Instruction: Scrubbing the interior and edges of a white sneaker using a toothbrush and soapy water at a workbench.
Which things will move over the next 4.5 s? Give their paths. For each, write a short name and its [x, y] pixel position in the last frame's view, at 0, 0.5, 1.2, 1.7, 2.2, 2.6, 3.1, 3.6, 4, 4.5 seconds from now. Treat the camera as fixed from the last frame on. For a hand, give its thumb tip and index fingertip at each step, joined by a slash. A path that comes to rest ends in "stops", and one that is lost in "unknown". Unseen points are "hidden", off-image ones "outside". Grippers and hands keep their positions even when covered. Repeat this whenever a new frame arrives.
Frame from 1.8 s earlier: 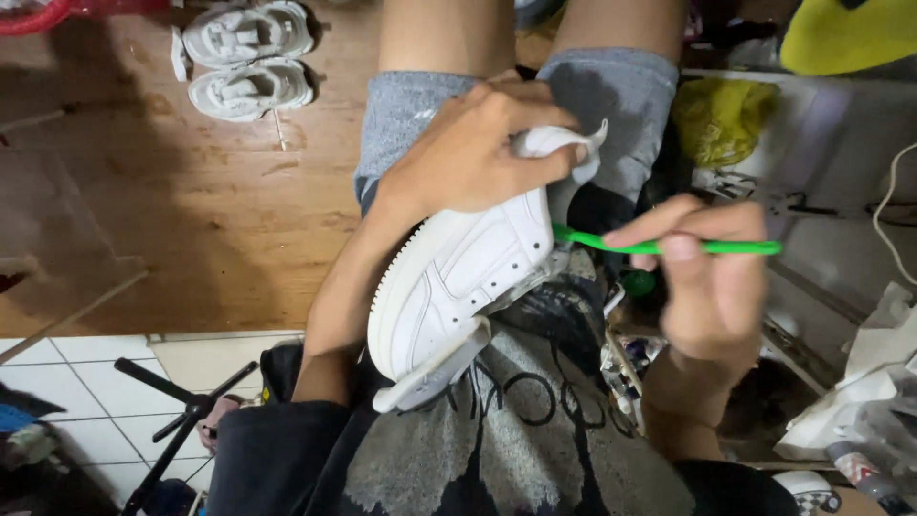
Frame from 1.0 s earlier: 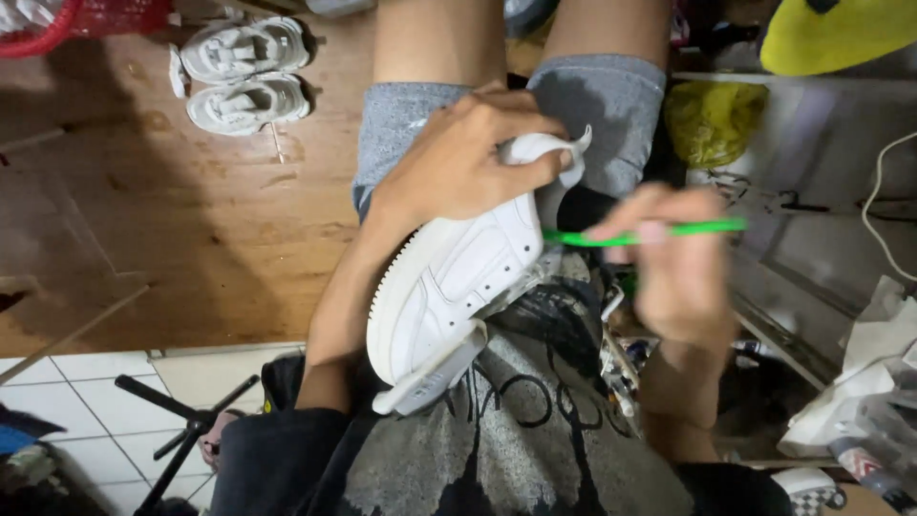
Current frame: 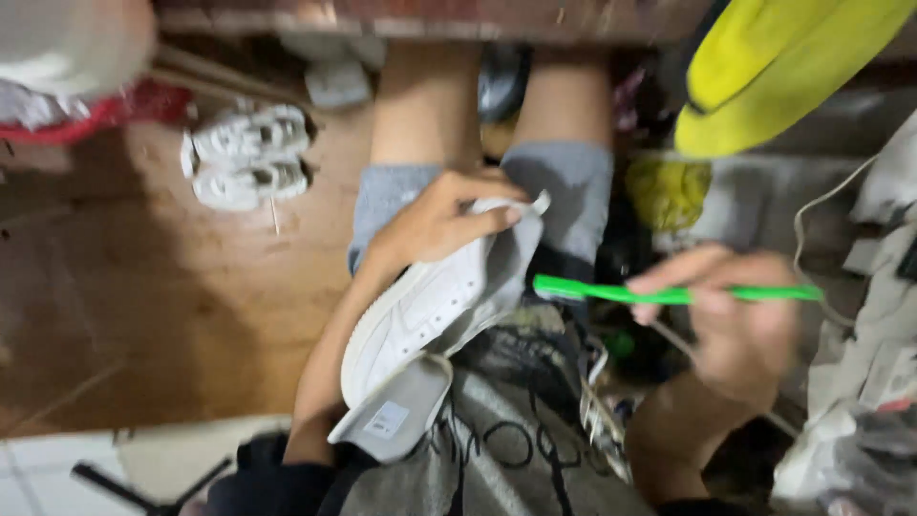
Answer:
green toothbrush: [673, 295] outside outside [823, 114] [573, 278] [586, 292] [578, 292] [586, 269] [592, 309] [594, 312]
left hand: [522, 212]/[532, 210] [508, 202]/[526, 203] [510, 202]/[527, 202] [513, 200]/[526, 195] [525, 227]/[527, 215] [535, 225]/[541, 226] [530, 225]/[541, 216] [531, 226]/[543, 218] [540, 236]/[547, 222] [537, 234]/[544, 221]
right hand: [703, 289]/[693, 295] outside outside [906, 125]/[884, 118] [567, 271]/[558, 273] [582, 284]/[581, 288] [576, 286]/[581, 287] [586, 256]/[570, 257] [576, 296]/[553, 309] [584, 304]/[589, 304]

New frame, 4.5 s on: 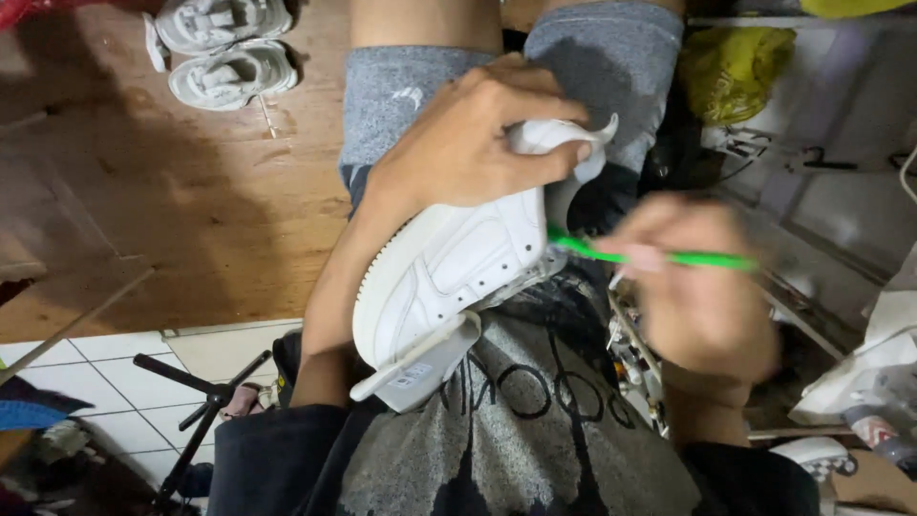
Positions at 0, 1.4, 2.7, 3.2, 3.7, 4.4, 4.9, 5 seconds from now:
green toothbrush: [648, 258] [660, 274] [605, 214] [591, 206] [590, 230] [637, 258] [648, 181] [619, 190]
right hand: [637, 249]/[641, 245] [678, 276]/[669, 268] [589, 208]/[576, 202] [576, 208]/[583, 188] [581, 238]/[578, 213] [661, 303]/[644, 283] [640, 161]/[624, 162] [609, 177]/[602, 181]

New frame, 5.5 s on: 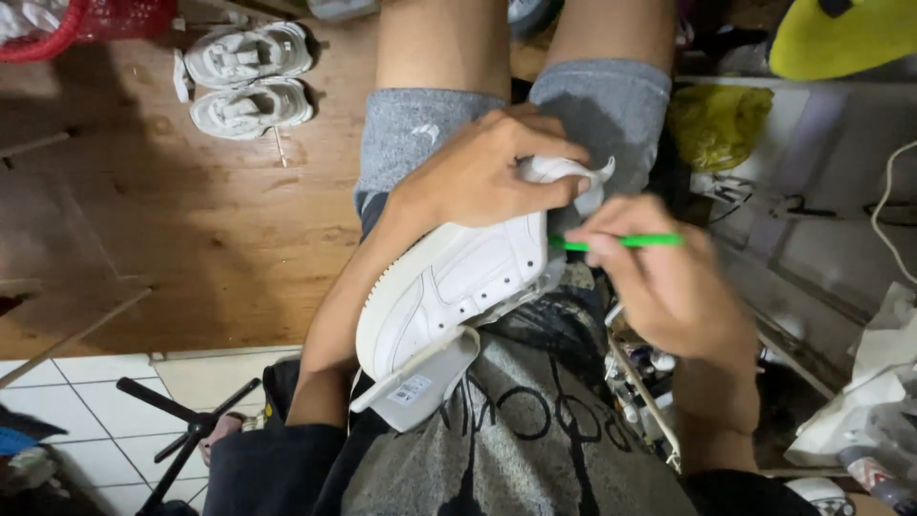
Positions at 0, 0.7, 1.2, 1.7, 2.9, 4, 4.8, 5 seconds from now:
white sneaker: [458, 284] [460, 283] [460, 283] [461, 285] [454, 279] [469, 243] [473, 207] [477, 203]
green toothbrush: [610, 242] [609, 260] [623, 240] [681, 299] [639, 263] [685, 177] [630, 187] [689, 166]
left hand: [580, 180]/[595, 169] [577, 181]/[591, 177] [578, 185]/[594, 169] [582, 187]/[596, 170] [571, 185]/[590, 173] [530, 148]/[567, 127] [540, 117]/[567, 87] [550, 101]/[578, 74]
right hand: [594, 237]/[585, 230] [593, 257]/[591, 251] [620, 248]/[607, 227] [689, 303]/[694, 295] [626, 248]/[601, 263] [722, 144]/[711, 142] [662, 161]/[667, 163] [734, 138]/[737, 132]

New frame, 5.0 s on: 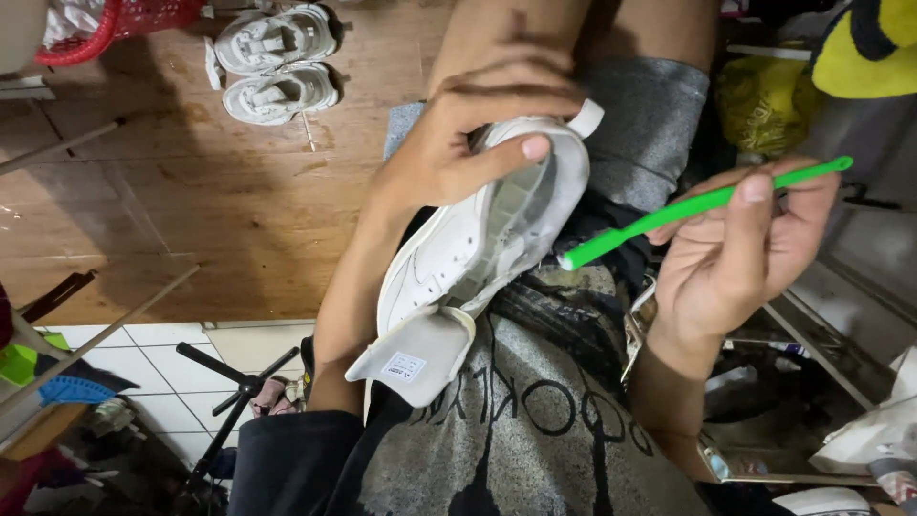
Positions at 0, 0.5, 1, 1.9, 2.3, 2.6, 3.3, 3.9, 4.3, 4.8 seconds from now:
green toothbrush: [702, 204] [699, 201] [653, 238] [650, 234] [659, 201] [660, 193] [653, 204] [664, 210] [667, 225] [631, 226]
left hand: [550, 146]/[583, 111] [494, 309]/[462, 263] [480, 298]/[486, 299] [494, 299]/[492, 313] [500, 297]/[504, 307] [504, 294]/[508, 300] [504, 298]/[514, 312] [495, 297]/[509, 304] [501, 293]/[498, 316] [502, 290]/[496, 312]
right hand: [751, 180]/[757, 171] [751, 185]/[758, 173] [694, 217]/[715, 189] [676, 210]/[689, 195] [688, 169]/[689, 168] [690, 166]/[693, 163] [674, 158]/[669, 167] [698, 182]/[690, 175] [702, 202]/[701, 190] [661, 198]/[651, 196]

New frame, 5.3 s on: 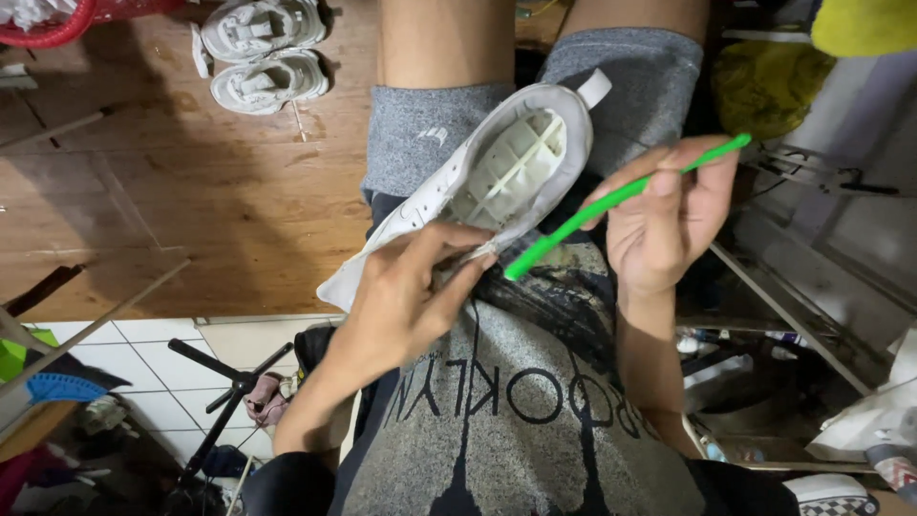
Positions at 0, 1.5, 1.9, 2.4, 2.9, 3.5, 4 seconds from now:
white sneaker: [468, 205] [473, 218] stops
green toothbrush: [625, 193] [640, 171] [615, 187] [609, 186] [584, 203] [607, 193] [610, 192]
left hand: [481, 268]/[487, 245] [490, 265]/[477, 292] [490, 261]/[485, 285] stops
right hand: [677, 171]/[673, 155] [668, 140]/[663, 141] [639, 155]/[635, 152] [630, 148]/[625, 154] [601, 164]/[605, 155] [631, 154]/[628, 159] [636, 157]/[633, 161]

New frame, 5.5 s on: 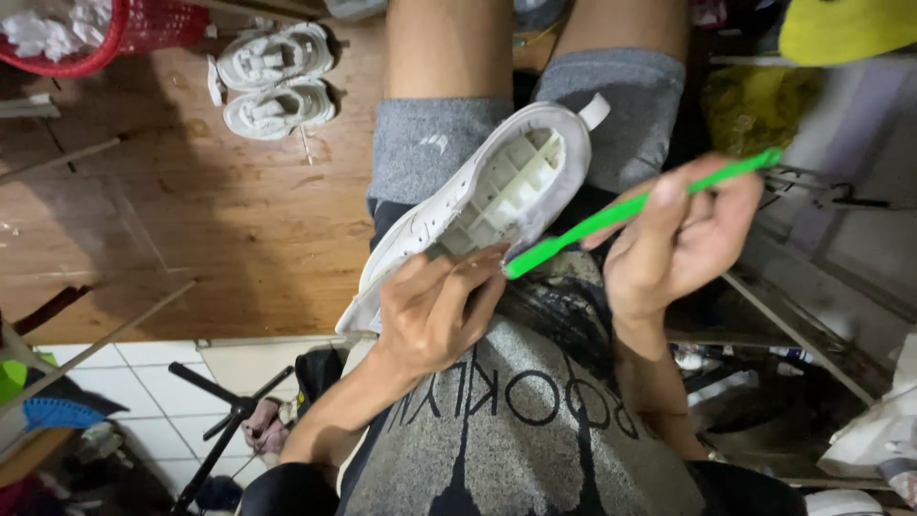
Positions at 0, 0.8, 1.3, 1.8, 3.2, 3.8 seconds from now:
green toothbrush: [642, 204] [614, 169] [623, 165] [615, 174] [625, 174] [614, 195]
left hand: [496, 264]/[483, 273] [490, 270]/[494, 280] stops
right hand: [673, 179]/[674, 176] [641, 139]/[640, 134] [656, 132]/[653, 128] [643, 137]/[643, 132] [651, 135]/[659, 131] [628, 152]/[639, 157]

